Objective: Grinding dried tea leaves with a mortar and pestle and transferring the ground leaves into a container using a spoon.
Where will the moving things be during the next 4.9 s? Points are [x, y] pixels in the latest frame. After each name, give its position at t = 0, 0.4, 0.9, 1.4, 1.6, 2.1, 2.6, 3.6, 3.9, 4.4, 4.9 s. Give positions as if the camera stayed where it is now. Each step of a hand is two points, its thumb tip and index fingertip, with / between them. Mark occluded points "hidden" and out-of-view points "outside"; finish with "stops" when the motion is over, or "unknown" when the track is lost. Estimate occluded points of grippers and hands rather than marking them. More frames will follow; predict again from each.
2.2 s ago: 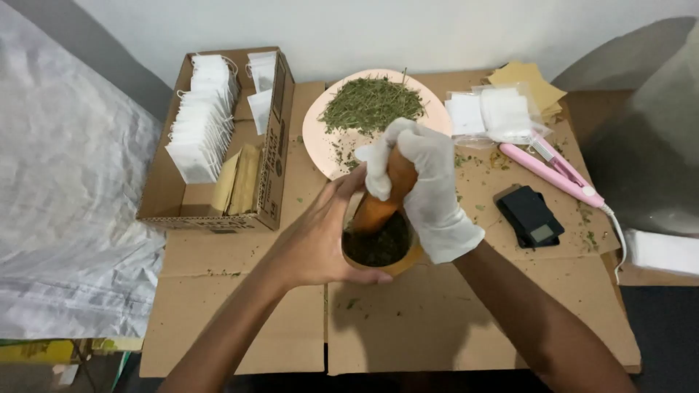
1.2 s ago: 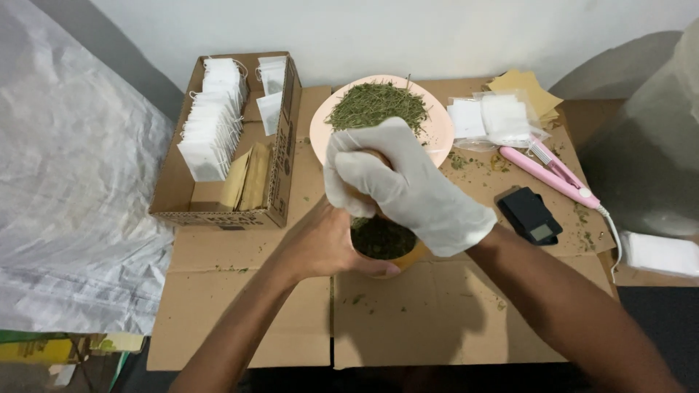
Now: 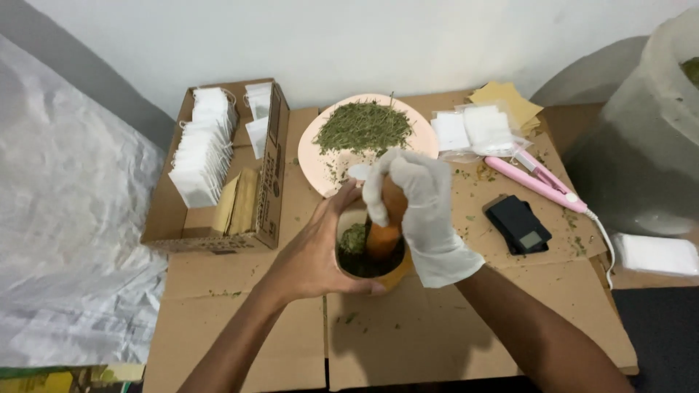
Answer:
wooden pestle: [386, 218] [367, 202] [372, 197] [373, 220] [374, 225] [370, 210] [361, 204] [377, 221] [363, 211] [387, 216] [387, 217]
left hand: [383, 304]/[352, 184] [378, 298]/[351, 180] [380, 306]/[351, 181] [380, 304]/[351, 183] [382, 300]/[353, 193] [378, 300]/[352, 188] [384, 300]/[355, 195] [378, 303]/[355, 179] [375, 300]/[362, 179] [403, 310]/[357, 177] [402, 306]/[369, 169]
right hand: [391, 165]/[370, 192] [383, 142]/[362, 182] [378, 132]/[356, 165] [381, 143]/[359, 181] [361, 161]/[349, 196] [372, 155]/[351, 191] [344, 124]/[344, 176] [398, 156]/[378, 191] [345, 164]/[342, 200] [388, 152]/[370, 183] [388, 151]/[370, 188]

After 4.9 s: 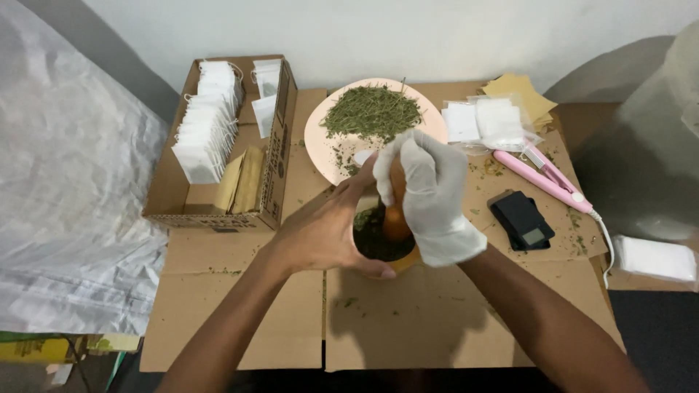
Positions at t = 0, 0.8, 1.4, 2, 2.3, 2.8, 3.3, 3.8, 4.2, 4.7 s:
wooden pestle: [398, 205] [389, 186] [400, 190] [387, 189] [383, 221] [395, 201] [381, 201] [387, 193] [397, 192] [403, 202]
left hand: [408, 295]/[379, 156] [394, 283]/[375, 174] [395, 286]/[375, 159] [395, 286]/[377, 163] [403, 288]/[379, 171] [391, 297]/[377, 165] [377, 291]/[381, 188] [384, 291]/[377, 171] stops
right hand: [403, 138]/[381, 175] [370, 116]/[361, 164] [395, 114]/[373, 156] [418, 98]/[383, 139] [411, 93]/[382, 138] [406, 110]/[386, 164] [341, 161]/[353, 198] [403, 113]/[375, 149] [389, 114]/[373, 155] [447, 132]/[412, 169]

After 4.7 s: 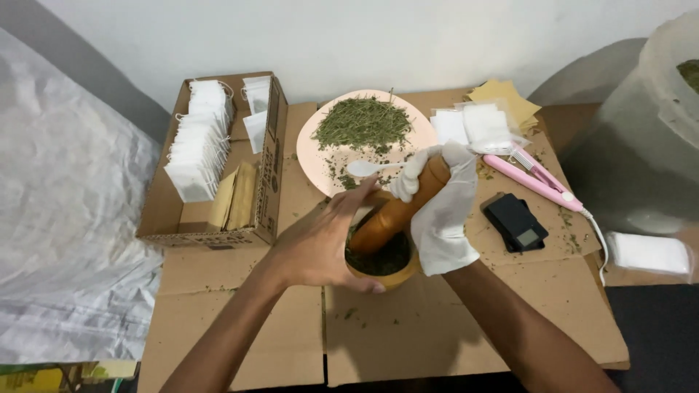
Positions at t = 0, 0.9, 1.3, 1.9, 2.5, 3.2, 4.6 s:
wooden pestle: [398, 209] [395, 210] [394, 201] [397, 209] [384, 200] [391, 205] [382, 211]
right hand: [436, 138]/[405, 175] [376, 144]/[368, 191] [415, 131]/[389, 167] [411, 139]/[382, 174] [416, 129]/[384, 166] [435, 132]/[403, 171] [394, 140]/[366, 167]

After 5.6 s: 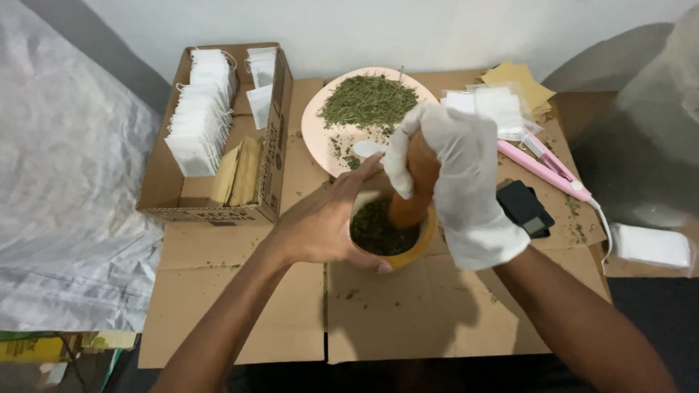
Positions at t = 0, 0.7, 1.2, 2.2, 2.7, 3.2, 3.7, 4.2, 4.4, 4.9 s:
wooden pestle: [415, 182] [398, 200] [389, 183] [395, 179] [402, 176] [404, 214] [400, 181] [396, 177] [395, 191] [395, 187]
left hand: [392, 278]/[381, 152] [400, 285]/[381, 153] [392, 277]/[380, 165] [390, 276]/[379, 167] [392, 282]/[381, 154] [392, 275]/[385, 155] [393, 281]/[383, 158] [396, 282]/[380, 163] [392, 281]/[382, 164] [396, 282]/[384, 173]
right hand: [436, 121]/[406, 173] [424, 129]/[392, 158] [410, 99]/[380, 144] [406, 98]/[375, 143] [410, 100]/[379, 157] [424, 167]/[403, 181] [417, 120]/[389, 138] [426, 113]/[389, 137] [419, 99]/[390, 153] [377, 134]/[373, 178]

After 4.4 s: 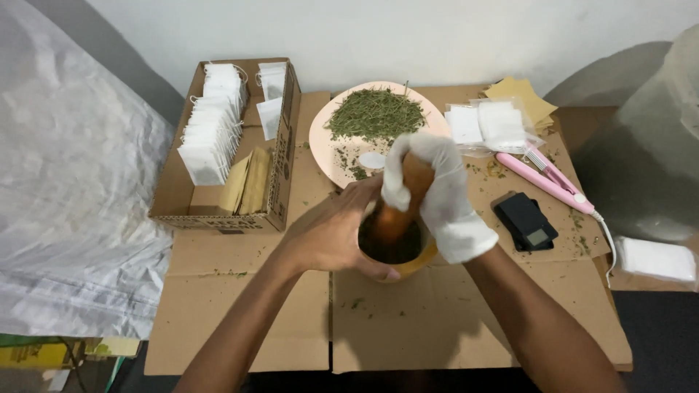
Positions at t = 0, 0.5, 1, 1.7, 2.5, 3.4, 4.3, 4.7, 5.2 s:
wooden pestle: [401, 202] [401, 198] [396, 198] [413, 194] [392, 199] [399, 197] [403, 207] [413, 221] [406, 201]
left hand: [397, 290]/[387, 176] [401, 291]/[389, 185] [394, 293]/[382, 183] [398, 286]/[389, 175] [402, 285]/[389, 178] [400, 296]/[383, 178] [410, 312]/[388, 183] [404, 299]/[388, 169] [407, 298]/[386, 165]
right hand: [424, 115]/[395, 166] [384, 147]/[380, 189] [403, 137]/[388, 156] [445, 138]/[417, 173] [372, 151]/[363, 183] [427, 127]/[395, 161] [401, 141]/[383, 181] [442, 153]/[409, 195] [428, 151]/[398, 183]

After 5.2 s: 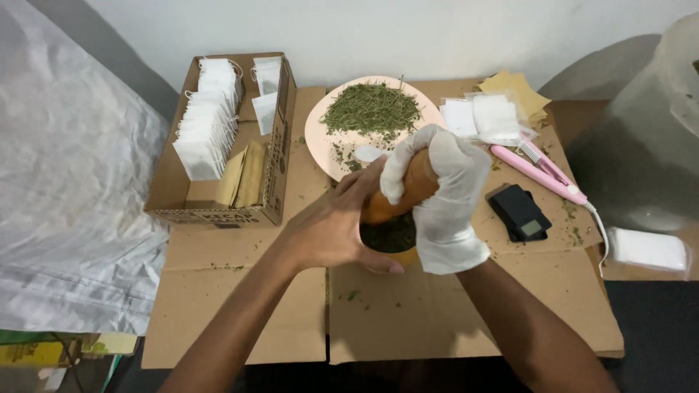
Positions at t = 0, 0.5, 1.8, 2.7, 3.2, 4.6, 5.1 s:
wooden pestle: [402, 189] [412, 194] [397, 170] [395, 186] [382, 184] [418, 197] [366, 181]
left hand: [403, 285]/[382, 155] [404, 281]/[382, 156] [401, 285]/[376, 164] [403, 282]/[380, 164] [398, 221]/[378, 173] [411, 284]/[383, 163] [398, 274]/[385, 190]
right hand: [423, 139]/[394, 172] [436, 124]/[405, 166] [438, 90]/[396, 138] [379, 127]/[380, 177] [368, 138]/[356, 169] [447, 111]/[430, 141] [323, 157]/[325, 190]

